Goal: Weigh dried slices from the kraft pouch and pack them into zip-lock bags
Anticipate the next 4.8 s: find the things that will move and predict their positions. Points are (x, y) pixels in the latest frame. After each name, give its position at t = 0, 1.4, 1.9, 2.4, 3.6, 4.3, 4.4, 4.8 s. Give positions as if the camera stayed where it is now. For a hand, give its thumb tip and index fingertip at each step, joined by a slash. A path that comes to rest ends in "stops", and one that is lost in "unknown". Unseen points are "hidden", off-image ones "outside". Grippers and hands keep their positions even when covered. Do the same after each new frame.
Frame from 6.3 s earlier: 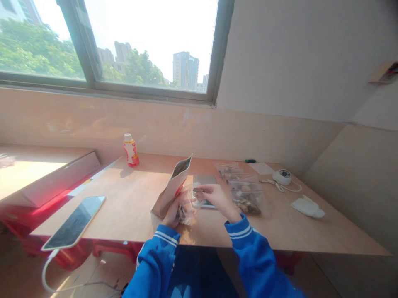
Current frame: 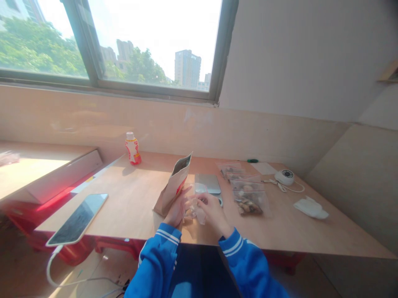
clear zip-lock bag with red seal: (193, 209) (193, 209) (192, 214) (193, 215) (191, 227) (138, 204) stops
left hand: (188, 192)/(192, 187) (186, 190)/(192, 188) (187, 190)/(193, 190) (188, 190)/(193, 190) (180, 198)/(188, 200) (133, 188)/(124, 185) (138, 194)/(133, 188) (148, 203)/(150, 197)
right hand: (198, 199)/(193, 200) (200, 201)/(195, 202) (185, 213)/(182, 219) (187, 216)/(189, 223) (205, 195)/(202, 187) (250, 188)/(244, 186) (253, 188)/(250, 187) (258, 194)/(257, 197)

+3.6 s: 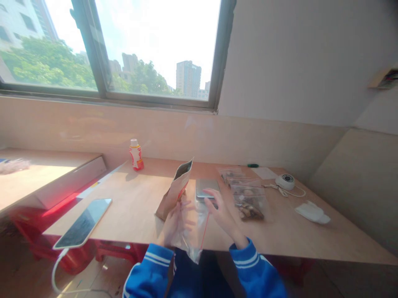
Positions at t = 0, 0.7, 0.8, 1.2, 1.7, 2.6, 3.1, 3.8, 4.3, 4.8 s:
clear zip-lock bag with red seal: (192, 230) (141, 208) stops
clear zip-lock bag of dried slices: (251, 207) (251, 207) (250, 207) (253, 209) (220, 226) (210, 236) (211, 238) (210, 225) (188, 215) (186, 213)
left hand: (182, 201)/(189, 204) (136, 192)/(127, 190) (141, 198)/(136, 192) (151, 207)/(152, 201) (212, 229)/(214, 229) (212, 226)/(212, 240) (213, 228)/(211, 234) (199, 238)/(202, 231) (200, 222)/(196, 212) (196, 221)/(191, 212)
right hand: (205, 198)/(202, 191) (250, 192)/(244, 190) (253, 192)/(250, 191) (258, 198)/(257, 201) (224, 215)/(221, 218) (214, 228)/(210, 233) (211, 230)/(210, 234) (226, 205)/(224, 209) (203, 211)/(196, 209) (193, 217)/(186, 214)

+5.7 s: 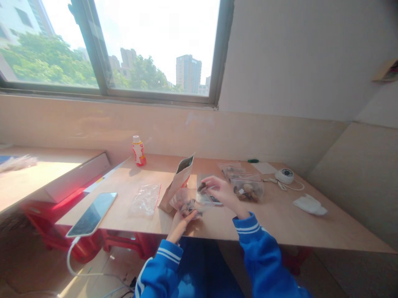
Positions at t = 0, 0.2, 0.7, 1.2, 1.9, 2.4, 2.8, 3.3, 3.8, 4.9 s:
dried brown slices: (201, 187) (201, 165) (183, 162) (183, 162) (184, 162) hidden hidden hidden hidden hidden
right hand: (205, 189)/(202, 183) (203, 168)/(203, 162) (189, 167)/(186, 162) (188, 166)/(183, 164) (186, 167)/(183, 166) (194, 162)/(185, 161) (208, 269)/(207, 279) unknown

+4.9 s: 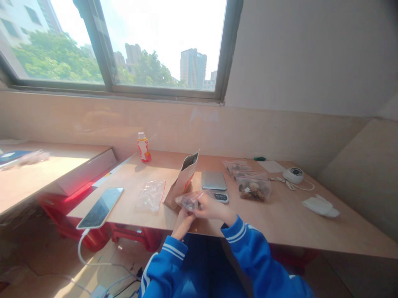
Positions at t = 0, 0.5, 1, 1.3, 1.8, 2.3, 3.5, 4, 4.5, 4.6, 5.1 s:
dried brown slices: hidden (198, 200) (199, 200) (201, 197) (203, 190) (184, 159) hidden hidden hidden hidden hidden
small dried slices: hidden hidden hidden hidden hidden hidden hidden hidden (209, 201) (210, 199) (208, 177)

